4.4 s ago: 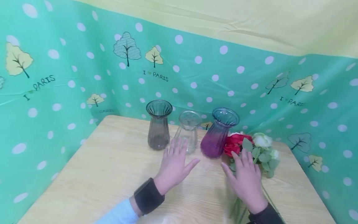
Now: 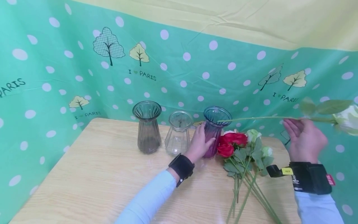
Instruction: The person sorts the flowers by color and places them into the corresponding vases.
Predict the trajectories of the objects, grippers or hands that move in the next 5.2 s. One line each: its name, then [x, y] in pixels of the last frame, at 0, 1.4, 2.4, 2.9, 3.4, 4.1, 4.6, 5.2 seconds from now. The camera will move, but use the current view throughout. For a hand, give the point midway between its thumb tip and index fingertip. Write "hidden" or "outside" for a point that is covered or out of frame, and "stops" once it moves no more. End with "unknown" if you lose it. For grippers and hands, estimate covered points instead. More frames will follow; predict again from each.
pale green-white rose: [348, 119] [296, 91] [254, 83] [232, 83] [224, 85] stops
right hand: [303, 116] [262, 106] [237, 103] [223, 105] [217, 104] [221, 106] [230, 107] [248, 129]

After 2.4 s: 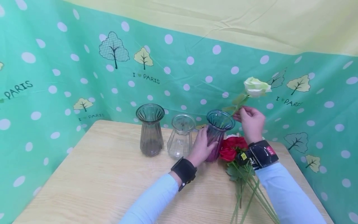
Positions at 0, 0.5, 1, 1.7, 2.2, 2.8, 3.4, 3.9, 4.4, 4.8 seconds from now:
pale green-white rose: [257, 86] [235, 87] [227, 88] stops
right hand: [240, 107] [226, 108] [220, 108] [224, 109] [234, 110] [252, 132] [260, 160] [259, 166] [256, 166] [253, 162]

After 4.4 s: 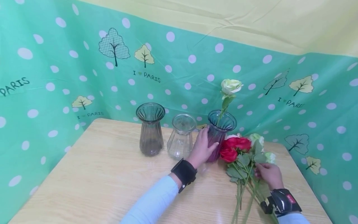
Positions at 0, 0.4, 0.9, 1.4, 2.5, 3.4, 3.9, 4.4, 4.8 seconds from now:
pale green-white rose: [256, 140] [254, 139] [260, 140] [270, 138] [333, 137] [346, 111] [338, 91] [310, 85] [288, 81]
right hand: [257, 168] [254, 163] [254, 161] [261, 157] [306, 136] [302, 114] [291, 105] [272, 103] [261, 104]

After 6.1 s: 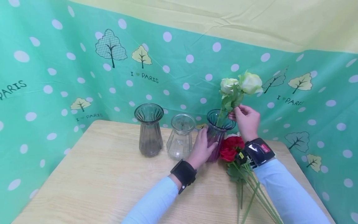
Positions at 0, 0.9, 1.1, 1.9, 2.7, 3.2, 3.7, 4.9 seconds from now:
pale green-white rose: [251, 83] [247, 86] [257, 92] stops
pale green-white rose: [270, 156] [270, 156] [270, 156] [270, 156] [269, 157] [269, 155] [281, 147] [343, 138]
right hand: [234, 106] [233, 108] [241, 111] [269, 160] [261, 180] [262, 179] [270, 167] [302, 130]

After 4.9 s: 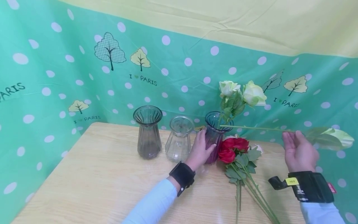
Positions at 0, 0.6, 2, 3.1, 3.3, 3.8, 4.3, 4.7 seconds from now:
pale green-white rose: [337, 139] [344, 117] [298, 78] [257, 88] [254, 88] [248, 89] [250, 89] [250, 91]
right hand: [298, 131] [296, 119] [255, 105] [234, 115] [232, 117] [229, 116] [229, 116] [232, 121]

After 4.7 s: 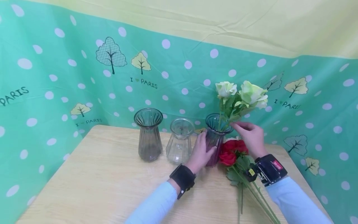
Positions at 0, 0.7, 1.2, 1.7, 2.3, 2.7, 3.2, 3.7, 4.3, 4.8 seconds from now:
red rose: [227, 158] [227, 158] [227, 158] [227, 158] [227, 159] [228, 155] [241, 143] [268, 136] [300, 143] [302, 147]
left hand: [209, 139] [205, 140] [188, 146] [174, 142] [174, 139] stops
right hand: [232, 123] [243, 154] [241, 174] [241, 181] [237, 177] [238, 177] [245, 165] [252, 152] [267, 143] [269, 135]

